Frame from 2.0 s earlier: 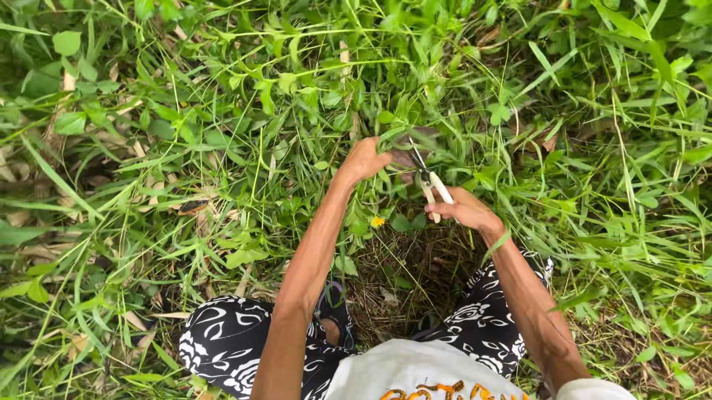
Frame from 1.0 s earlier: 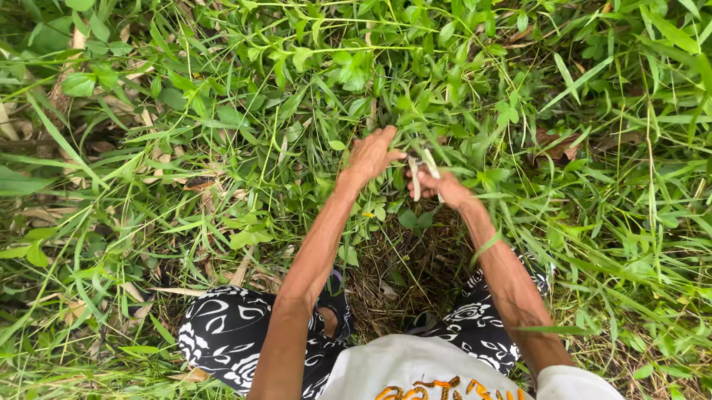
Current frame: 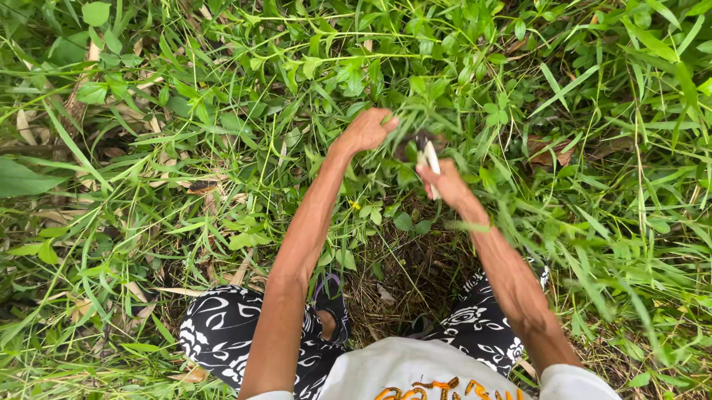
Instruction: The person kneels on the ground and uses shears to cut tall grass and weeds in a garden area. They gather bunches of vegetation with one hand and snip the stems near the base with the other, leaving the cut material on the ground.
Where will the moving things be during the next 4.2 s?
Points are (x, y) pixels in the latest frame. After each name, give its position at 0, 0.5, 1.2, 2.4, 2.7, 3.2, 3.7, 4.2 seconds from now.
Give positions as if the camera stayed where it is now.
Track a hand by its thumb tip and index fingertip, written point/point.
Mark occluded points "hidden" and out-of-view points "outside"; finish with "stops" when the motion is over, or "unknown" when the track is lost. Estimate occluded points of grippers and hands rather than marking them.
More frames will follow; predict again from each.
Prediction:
white-handled pruning shears: (428, 158) (423, 239) (468, 237) (432, 169) (450, 197) (430, 189) (414, 175) (439, 184)
large dry brown leaf: (421, 146) (416, 209) (387, 218) (393, 269) stops
left hand: (396, 123)/(391, 121) (394, 137)/(371, 101) (394, 203)/(389, 176) (417, 138)/(414, 128) (400, 194)/(395, 171) (404, 154)/(385, 119) (393, 149)/(389, 149) (413, 145)/(390, 110)
right hand: (421, 168)/(422, 179) (434, 277)/(417, 244) (481, 278)/(450, 247) (432, 178)/(420, 180) (444, 207)/(432, 209) (430, 204)/(418, 200) (413, 183)/(407, 188) (434, 207)/(414, 191)

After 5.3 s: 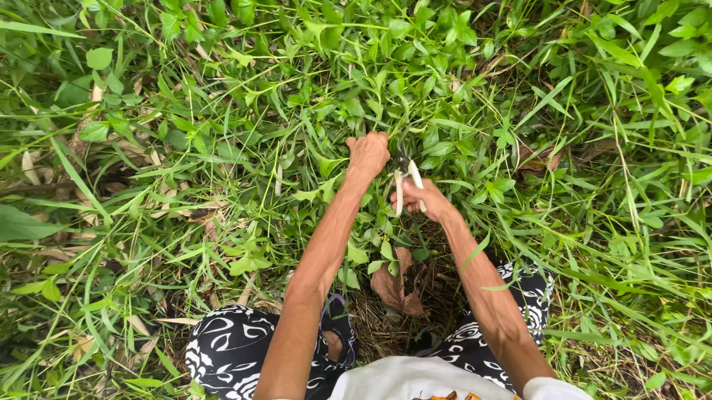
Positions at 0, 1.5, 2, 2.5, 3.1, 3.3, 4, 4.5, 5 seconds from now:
white-handled pruning shears: (405, 173) (400, 172) (406, 158) (402, 192) (404, 200) (386, 180) (376, 176) (423, 196) (400, 207)
leafy weed sprigs: (376, 117) (375, 112) (377, 113) (368, 134) (342, 140) (346, 139) (336, 155) (352, 185) (331, 180)
left hand: (377, 149)/(381, 146) (374, 128)/(374, 135) (373, 131)/(375, 141) (367, 164)/(355, 151) (353, 168)/(343, 154) (355, 169)/(350, 157) (344, 188)/(342, 174) (357, 151)/(338, 140) (338, 193)/(340, 199)
right hand: (406, 184)/(397, 187) (397, 183)/(392, 188) (399, 169)/(397, 180) (402, 198)/(393, 205) (403, 214)/(393, 213) (386, 189)/(385, 196) (373, 182)/(373, 194) (412, 216)/(402, 208) (398, 221)/(393, 221)

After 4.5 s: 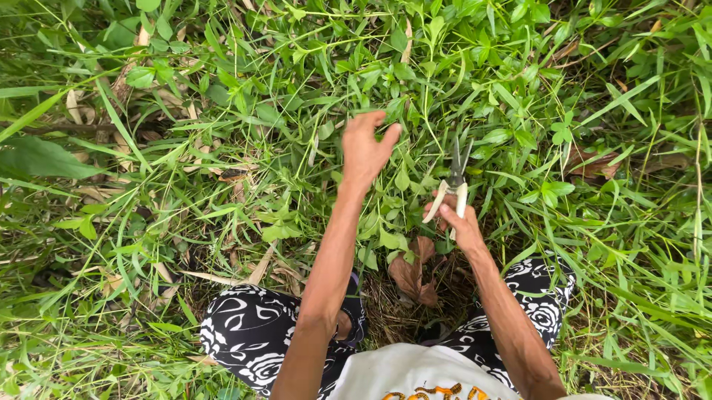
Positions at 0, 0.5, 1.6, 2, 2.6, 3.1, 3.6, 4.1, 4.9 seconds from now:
white-handled pruning shears: (455, 187) (428, 195) (410, 160) (406, 144) (420, 158) (472, 224) (464, 199) (450, 215) (395, 178)
leafy weed sprigs: (384, 167) (359, 158) hidden hidden hidden hidden hidden hidden hidden
bunch of long grass: hidden hidden hidden hidden (538, 200) (555, 189) (392, 120) (363, 145) (332, 163)
left hand: (394, 132)/(375, 118) (366, 173)/(367, 179) (377, 125)/(373, 122) (372, 130)/(372, 125) (385, 147)/(353, 141) (512, 170)/(512, 144) (436, 150)/(437, 150) (397, 170)/(404, 175) (368, 228)/(365, 181)
right hand: (441, 207)/(431, 197) (425, 210)/(419, 209) (410, 169)/(403, 177) (399, 148)/(399, 160) (410, 174)/(402, 170) (467, 238)/(451, 225) (457, 220)/(453, 208) (440, 223)/(440, 231) (388, 212)/(391, 205)

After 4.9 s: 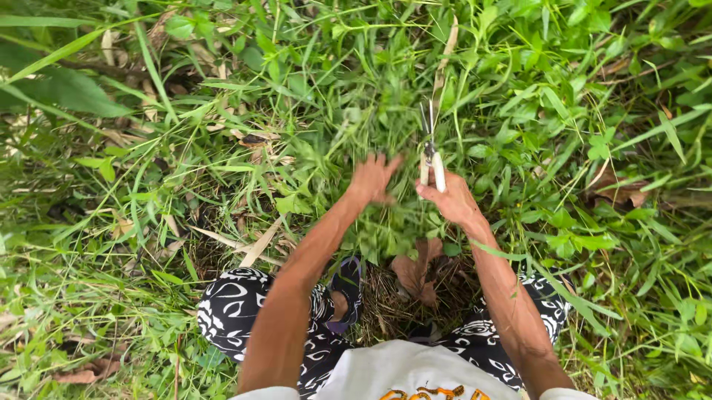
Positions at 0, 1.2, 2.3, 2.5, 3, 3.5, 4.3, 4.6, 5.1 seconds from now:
white-handled pruning shears: (431, 156) (399, 136) (455, 124) (445, 111) (447, 138) (448, 113) (436, 125) (436, 143) (425, 144)
bunch of broad-leaved weeds: hidden hidden hidden hidden (402, 14) (404, 31) (396, 82) (378, 83) (379, 102)
left hand: (392, 203)/(397, 157) (355, 133)/(357, 130) (420, 90)/(422, 89) (417, 94)/(416, 94) (426, 56)/(443, 27) (410, 76)/(405, 84) (399, 109)/(388, 126) (387, 100)/(383, 104) (380, 120)/(376, 124)
right hand: (418, 188)/(421, 183) (393, 145)/(401, 157) (445, 138)/(450, 150) (435, 126)/(439, 142) (431, 159)/(436, 151) (440, 136)/(442, 148) (425, 139)/(426, 150) (432, 154)/(425, 158) (415, 153)/(416, 165)

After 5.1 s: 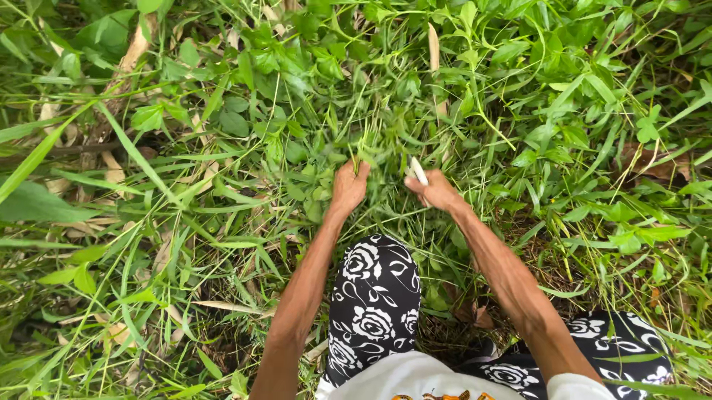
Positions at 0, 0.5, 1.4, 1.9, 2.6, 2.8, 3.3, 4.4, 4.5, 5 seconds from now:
white-handled pruning shears: (416, 172) (395, 171) (409, 104) (391, 146) (377, 149) (378, 179) (404, 183) (392, 191) (389, 192) (385, 191)
bunch of broad-leaved weeds: (362, 144) (349, 174) (350, 181) hidden hidden hidden hidden hidden hidden hidden
tall leafy weed stems: hidden hidden (297, 33) (350, 92) (322, 136) (316, 177) (331, 276) hidden hidden hidden
left hand: (366, 162)/(364, 165) (357, 198)/(352, 200) (350, 102)/(332, 19) (360, 131)/(356, 130) (340, 173)/(340, 170) (340, 211)/(340, 206) (343, 202)/(319, 191) (348, 180)/(337, 181) (345, 180)/(336, 181) (346, 203)/(344, 203)
right hand: (408, 183)/(413, 193) (392, 178)/(397, 185) (396, 141)/(388, 125) (390, 163)/(399, 172) (377, 168)/(387, 177) (378, 195)/(389, 199) (401, 217)/(389, 208) (386, 201)/(393, 208) (387, 204)/(390, 208) (382, 202)/(387, 205)

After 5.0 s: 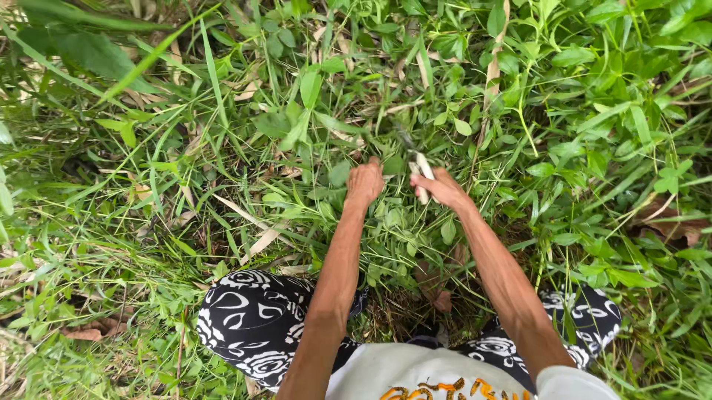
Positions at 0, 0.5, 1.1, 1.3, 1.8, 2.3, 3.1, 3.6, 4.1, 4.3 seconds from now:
white-handled pruning shears: (418, 168) (440, 186) (430, 179) (426, 176) (419, 167) (443, 205) (436, 198) (433, 180) (448, 201) (435, 184)
tuft of thin grass and weeds: hidden (401, 118) (398, 135) (399, 135) (392, 141) (393, 165) (399, 131) (401, 145) stops
left hand: (377, 167)/(374, 166) (421, 153)/(399, 135) (403, 160)/(397, 154) (398, 161)/(391, 156) (391, 164)/(384, 161) (394, 184)/(385, 179) (409, 177)/(391, 142) (408, 170)/(398, 163) (402, 171)/(392, 163) (403, 174)/(396, 164)
right hand: (413, 177)/(414, 183) (435, 204)/(435, 207) (425, 189)/(431, 197) (418, 183)/(423, 194) (411, 178)/(422, 190) (436, 216)/(439, 223) (429, 217)/(432, 220) (424, 185)/(431, 193) (441, 209)/(443, 217) (428, 191)/(429, 198)

